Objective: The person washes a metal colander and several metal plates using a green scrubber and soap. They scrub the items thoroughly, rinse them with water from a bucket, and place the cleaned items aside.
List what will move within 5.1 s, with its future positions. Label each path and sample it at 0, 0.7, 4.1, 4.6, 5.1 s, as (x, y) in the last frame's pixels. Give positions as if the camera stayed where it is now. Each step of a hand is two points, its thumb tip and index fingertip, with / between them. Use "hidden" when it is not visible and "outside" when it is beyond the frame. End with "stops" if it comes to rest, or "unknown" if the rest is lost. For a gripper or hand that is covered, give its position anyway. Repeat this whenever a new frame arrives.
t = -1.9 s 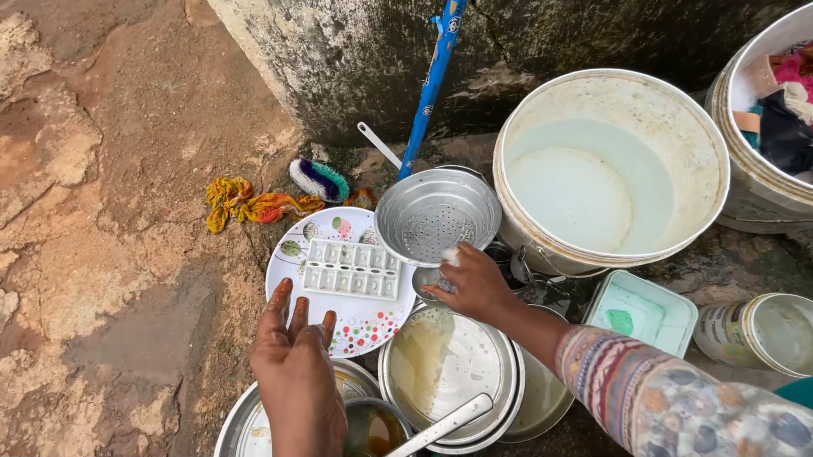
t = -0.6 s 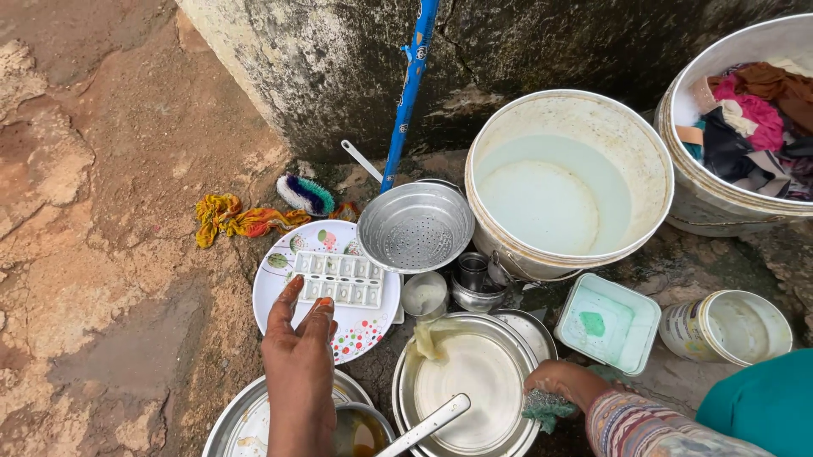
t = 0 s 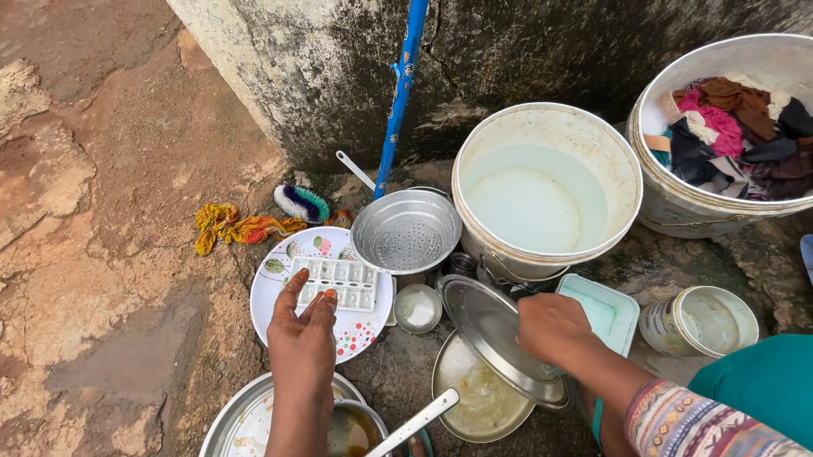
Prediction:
green and steel-wool scrubber: (565, 366) (518, 348) (564, 321) (379, 393) (392, 382)
shallow steel plate: (500, 338) (392, 336) (280, 296) (362, 317) (362, 311)
large deep-rimmed steel plate: (504, 348) (391, 354) (360, 326) stops
left hand: (330, 301)/(304, 275) (318, 355)/(283, 347) (229, 324)/(229, 319) (298, 329)/(293, 309) (281, 352)/(272, 331)
right hand: (522, 334)/(528, 323) (481, 316)/(475, 326) (577, 322)/(566, 318) (391, 407)/(378, 348) (397, 393)/(369, 343)

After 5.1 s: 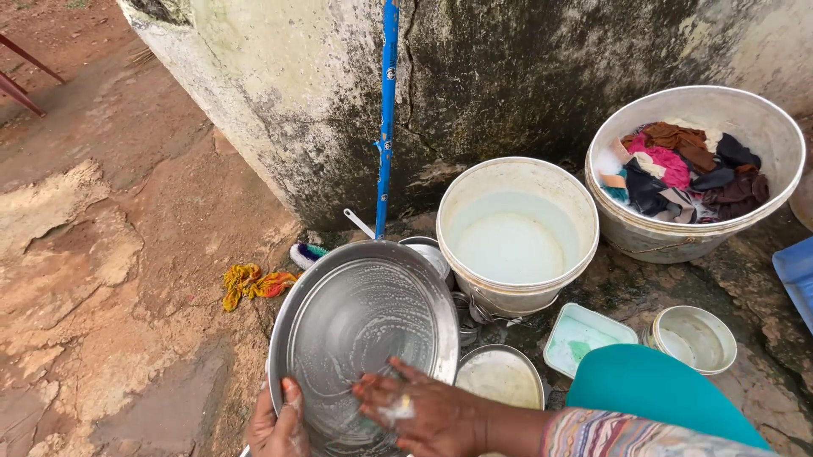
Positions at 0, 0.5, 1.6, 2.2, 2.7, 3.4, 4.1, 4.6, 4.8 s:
green and steel-wool scrubber: (387, 404) (403, 354) (372, 322) (414, 275) (407, 284) (407, 292) (401, 335) (376, 394) (411, 378)
shallow steel plate: (363, 347) (374, 348) (445, 376) (430, 360) (433, 366) (429, 372) (359, 333) (355, 328) (346, 359)
left hand: (291, 388)/(284, 370) (314, 361)/(298, 356) (382, 371)/(371, 350) (388, 361)/(368, 326) (381, 361)/(368, 330) (376, 361)/(364, 331) (297, 349)/(285, 333) (283, 340)/(274, 336) (271, 388)/(261, 385)
right hand: (393, 414)/(366, 368) (411, 377)/(395, 327) (368, 301)/(377, 301) (400, 258)/(406, 268) (393, 266)/(399, 270) (394, 277)/(399, 282) (398, 352)/(389, 311) (392, 408)/(376, 401) (422, 404)/(401, 389)

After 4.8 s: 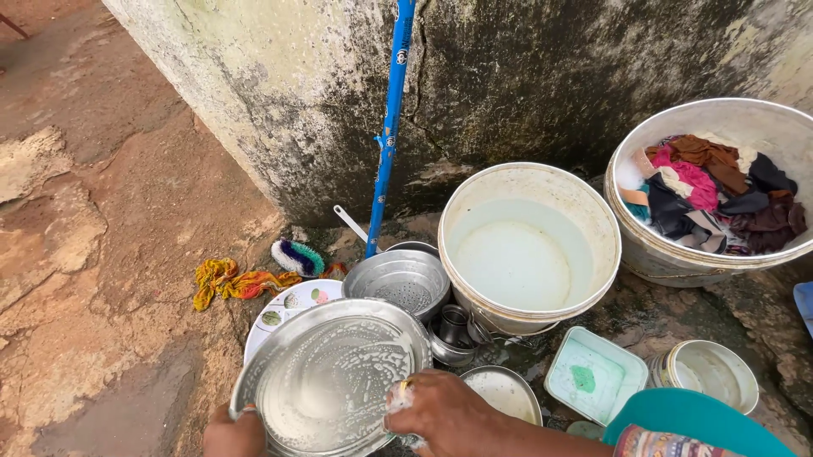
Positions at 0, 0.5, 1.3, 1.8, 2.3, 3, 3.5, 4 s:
green and steel-wool scrubber: (404, 416) (384, 350) (390, 319) (375, 393) (392, 353) (413, 295) (377, 378) (372, 374)
shallow steel plate: (330, 380) (408, 382) (420, 411) (425, 429) (419, 412) (411, 387) (445, 428) (426, 434)
left hand: (245, 403)/(235, 399) (382, 428)/(364, 396) (401, 449)/(401, 420) (410, 448)/(407, 423) unknown
right hand: (416, 448)/(393, 429) (366, 380)/(379, 350) (373, 331)/(373, 331) (361, 385)/(363, 377) (388, 362)/(383, 324) (405, 311)/(399, 284) (376, 373)/(376, 364) (372, 364)/(370, 354)

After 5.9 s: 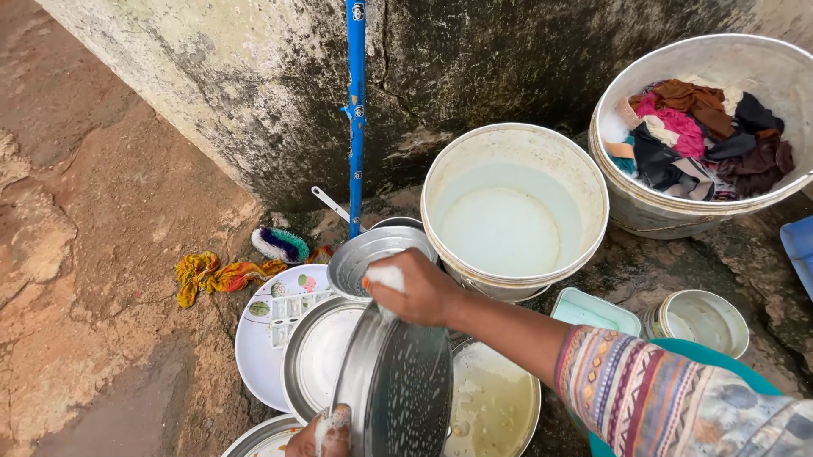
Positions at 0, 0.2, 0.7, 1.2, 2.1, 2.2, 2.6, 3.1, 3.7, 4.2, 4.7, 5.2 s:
green and steel-wool scrubber: (385, 286) (356, 335) (393, 276) (400, 283) (395, 299) (401, 278) (395, 288) (377, 302) (376, 340) (378, 296) (448, 243) (353, 414)
shallow steel plate: (400, 387) (406, 394) (391, 378) (387, 360) (413, 383) (410, 379) (416, 388) (330, 354) (413, 423) (401, 411) (317, 364) (355, 353)
left hand: (347, 416)/(346, 410) (346, 414)/(343, 407) (298, 414)/(302, 406) (310, 385)/(317, 373) (407, 415)/(406, 385) (407, 417)/(407, 383) (417, 408)/(411, 386) (278, 351)/(314, 345) (360, 384)/(372, 384) (344, 387)/(361, 389) (220, 397)/(240, 372) (301, 370)/(300, 358)
right hand: (365, 305)/(368, 309) (349, 337)/(353, 333) (373, 268)/(368, 267) (387, 275)/(378, 258) (375, 312)/(374, 314) (381, 290)/(384, 297) (376, 305)/(385, 306) (366, 313)/(361, 276) (368, 325)/(373, 318) (368, 287)/(372, 288) (431, 210)/(428, 236) (364, 418)/(328, 382)

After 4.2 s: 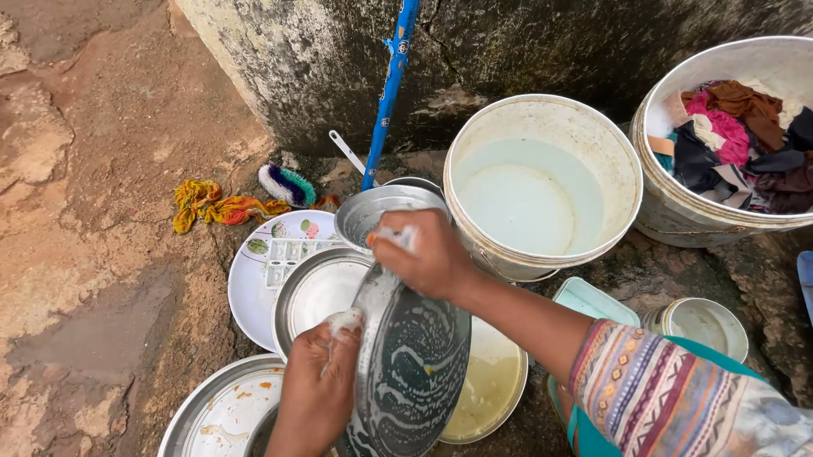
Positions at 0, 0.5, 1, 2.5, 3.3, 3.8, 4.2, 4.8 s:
green and steel-wool scrubber: (394, 248) (477, 203) (351, 360) (451, 306) (438, 283) (443, 305) (427, 357) (431, 394)
shallow steel plate: (406, 362) (326, 302) (363, 299) (342, 299) (389, 231) (403, 216) stops
large deep-rimmed steel plate: (338, 314) (338, 314) (338, 314) (338, 314) (338, 314) (338, 314) (353, 319) (296, 375)
left hand: (345, 332)/(360, 338) (219, 321)/(241, 301) (304, 308)/(303, 297) (289, 305)/(280, 290) (316, 274)/(266, 287) (271, 280)/(237, 289) (264, 293)/(231, 299) (207, 378)/(176, 368)
right hand: (387, 235)/(389, 238) (466, 166)/(458, 193) (361, 366)/(330, 325) (423, 280)/(427, 285) (439, 254)/(431, 261) (439, 271)/(437, 288) (411, 336)/(417, 340) (397, 373)/(402, 385)

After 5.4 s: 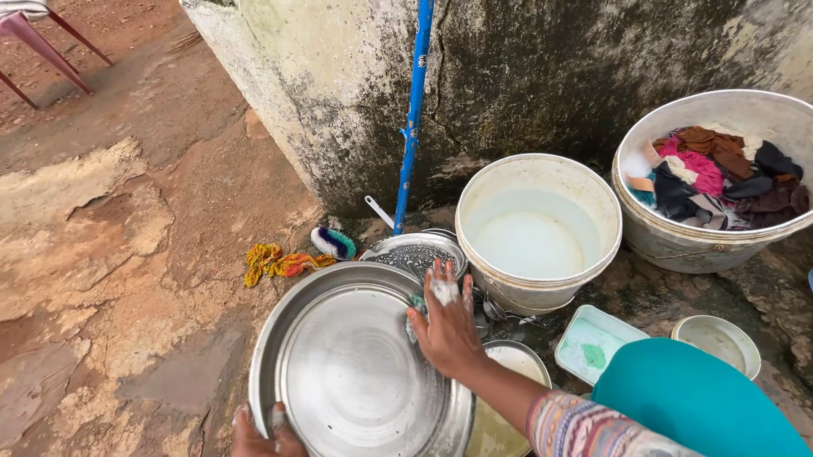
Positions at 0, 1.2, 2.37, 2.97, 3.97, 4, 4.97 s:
green and steel-wool scrubber: (420, 317) (400, 257) (414, 301) (416, 287) (405, 268) (407, 263) (379, 287)
large deep-rimmed steel plate: (361, 372) (440, 331) (352, 311) (376, 310) (390, 285) (389, 313) (410, 353)
left hand: (279, 401)/(265, 390) (376, 360)/(364, 323) (278, 330)/(270, 330) (307, 323)/(298, 323) unknown
right hand: (405, 313)/(421, 271) (393, 265)/(395, 265) (394, 343)/(391, 291) (392, 309)/(401, 259) (372, 300)/(395, 289) (371, 291)/(399, 287) (361, 293)/(377, 302)

